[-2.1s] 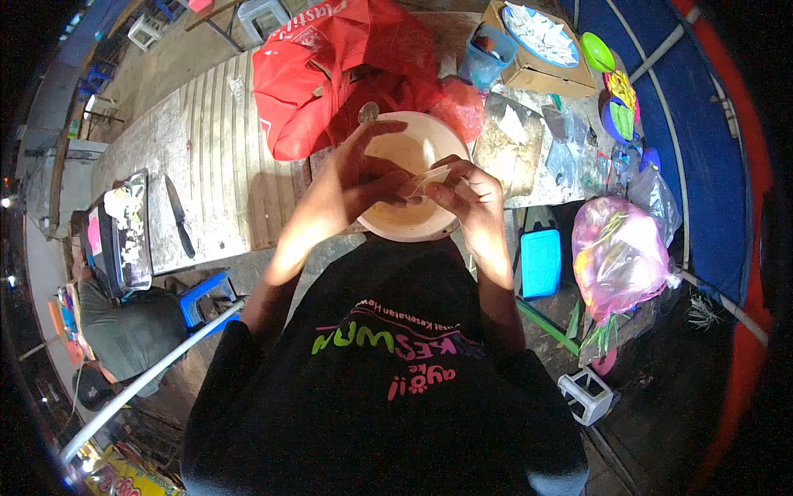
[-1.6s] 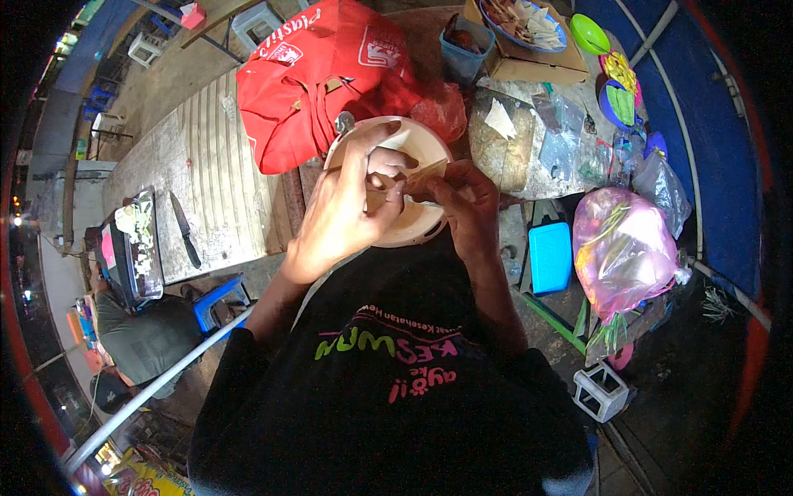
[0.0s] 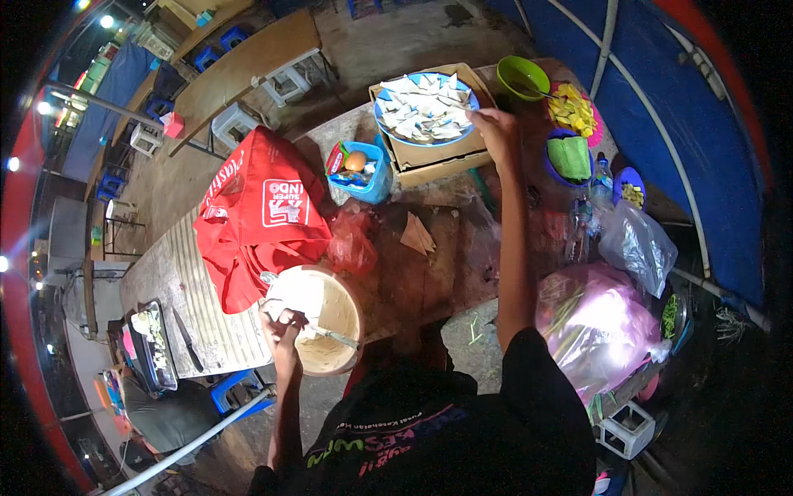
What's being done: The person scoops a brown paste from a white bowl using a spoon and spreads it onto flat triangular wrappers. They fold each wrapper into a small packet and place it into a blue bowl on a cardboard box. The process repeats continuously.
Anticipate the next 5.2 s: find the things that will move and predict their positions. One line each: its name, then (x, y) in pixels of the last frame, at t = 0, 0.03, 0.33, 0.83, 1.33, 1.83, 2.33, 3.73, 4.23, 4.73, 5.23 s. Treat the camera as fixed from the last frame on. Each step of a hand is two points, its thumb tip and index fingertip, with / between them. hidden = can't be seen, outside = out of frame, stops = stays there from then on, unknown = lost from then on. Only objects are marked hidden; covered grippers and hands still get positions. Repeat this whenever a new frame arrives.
folded triangular wrapper packet: (466, 109) (463, 106) (424, 81) (439, 76) hidden hidden hidden hidden hidden hidden hidden
flat triangular wrapper: (275, 310) (275, 311) (278, 316) (277, 325) (292, 326) (296, 329) (294, 325) (273, 311) (277, 301) (291, 300) (289, 300)
small silver spreading knife: (332, 335) (332, 335) (332, 335) (332, 335) (332, 335) (332, 335) (332, 335) (332, 335) (326, 333) (319, 352) (315, 354)
left hand: (298, 320)/(278, 301) (297, 322)/(277, 303) (300, 327)/(276, 310) (296, 333)/(274, 319) (311, 332)/(293, 318) (308, 334)/(295, 322) (306, 329)/(299, 320) (273, 315)/(279, 313) (284, 313)/(291, 305) stops
right hand: (467, 115)/(469, 116) (464, 109)/(466, 110) (423, 89)/(429, 89) (435, 73)/(440, 73) (464, 108)/(463, 104) (479, 119)/(474, 116) (428, 220)/(440, 219) (299, 327)/(304, 308) (352, 335)/(356, 324) (341, 361)/(344, 352) (335, 361)/(337, 352)

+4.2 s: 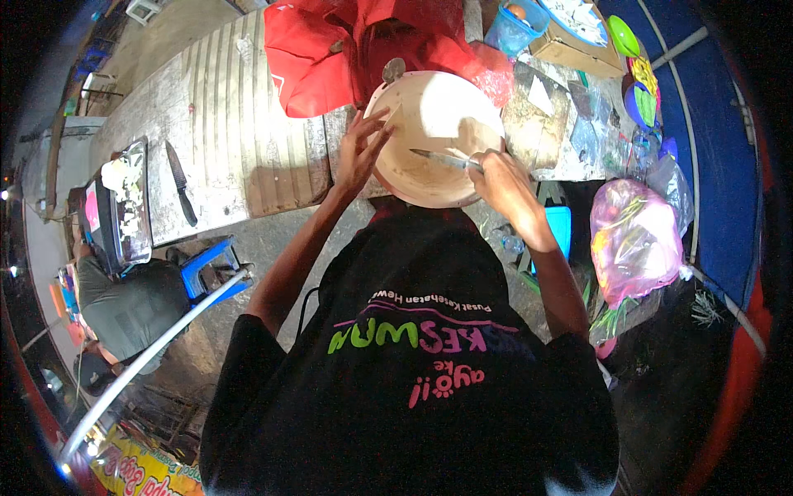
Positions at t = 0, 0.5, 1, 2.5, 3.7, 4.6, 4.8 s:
flat triangular wrapper: (377, 114) (392, 119) (392, 117) (364, 100) (378, 116) (377, 110) (384, 111)
small silver spreading knife: (449, 160) (427, 186) (421, 187) (474, 170) (458, 172) (466, 153) (469, 142)
left hand: (389, 128)/(392, 125) (386, 125)/(387, 124) (390, 124)/(388, 122) (366, 109)/(380, 111) (374, 120)/(384, 117) (366, 114)/(380, 115) (373, 110)/(387, 115)
right hand: (471, 172)/(473, 163) (446, 204)/(445, 195) (440, 202)/(432, 196) (488, 188)/(480, 170) (474, 175)/(469, 171) (491, 167)/(483, 159) (508, 167)/(496, 156)

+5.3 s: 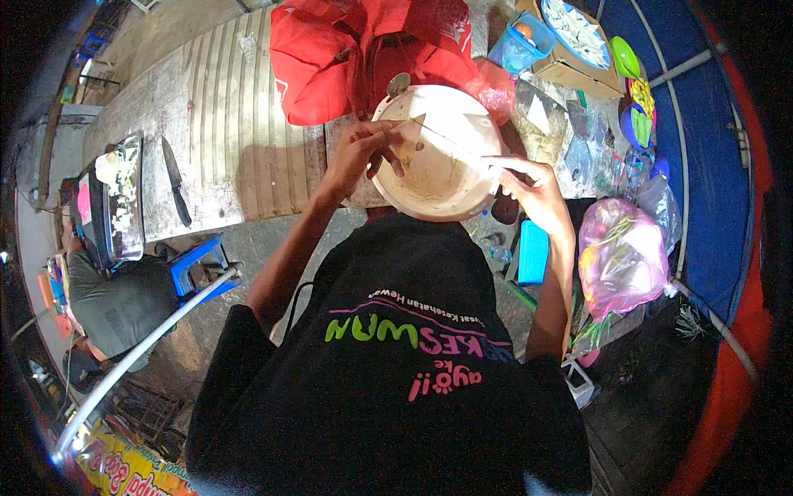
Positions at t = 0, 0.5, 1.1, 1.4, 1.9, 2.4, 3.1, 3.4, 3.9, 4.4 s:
flat triangular wrapper: (409, 131) (413, 140) (409, 135) (406, 125) (395, 125) (399, 126) (398, 126) (394, 122) (392, 113) (415, 121)
small silver spreading knife: (466, 150) (476, 145) (471, 143) (481, 134) (481, 157) (470, 164) (444, 192) (437, 180) (470, 163) (465, 158)
left hand: (393, 131)/(408, 129) (395, 133)/(412, 132) (395, 134)/(411, 127) (387, 124)/(402, 122) (389, 138)/(392, 123) (390, 138)/(391, 123) (391, 136)/(393, 121) (385, 128)/(388, 122) (379, 115)/(387, 113) (397, 121)/(414, 126)
right hand: (498, 176)/(488, 162) (516, 169)/(511, 153) (505, 171)/(502, 152) (509, 168)/(506, 150) (500, 174)/(495, 169) (490, 177)/(482, 171) (461, 194)/(456, 192) (454, 186)/(451, 180) (497, 188)/(488, 174) (492, 190)/(486, 173)

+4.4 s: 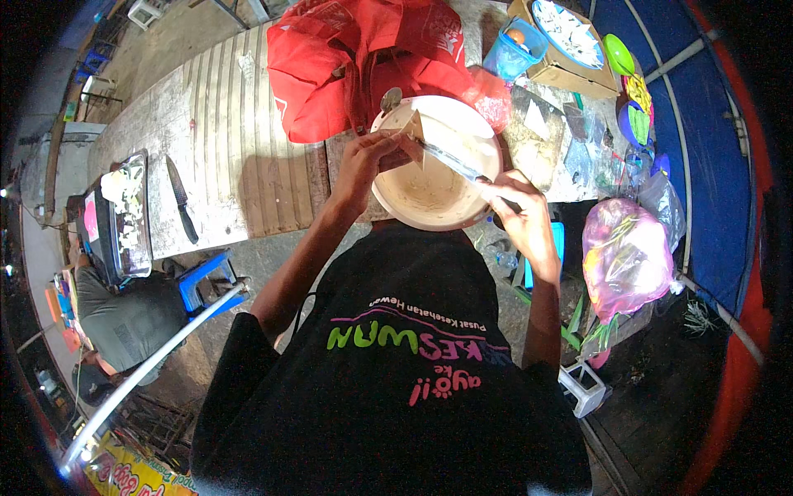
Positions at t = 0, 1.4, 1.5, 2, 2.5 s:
flat triangular wrapper: (413, 135) (397, 143) (398, 142) (396, 142) (405, 143)
small silver spreading knife: (463, 169) (441, 198) (441, 197) (450, 191) (463, 182)
left hand: (395, 135)/(412, 140) (383, 143)/(394, 143) (383, 143)/(393, 143) (383, 143)/(393, 141) (389, 144)/(402, 145)
right hand: (491, 199)/(484, 183) (457, 200)/(453, 197) (457, 199)/(452, 196) (473, 197)/(466, 191) (511, 207)/(497, 192)

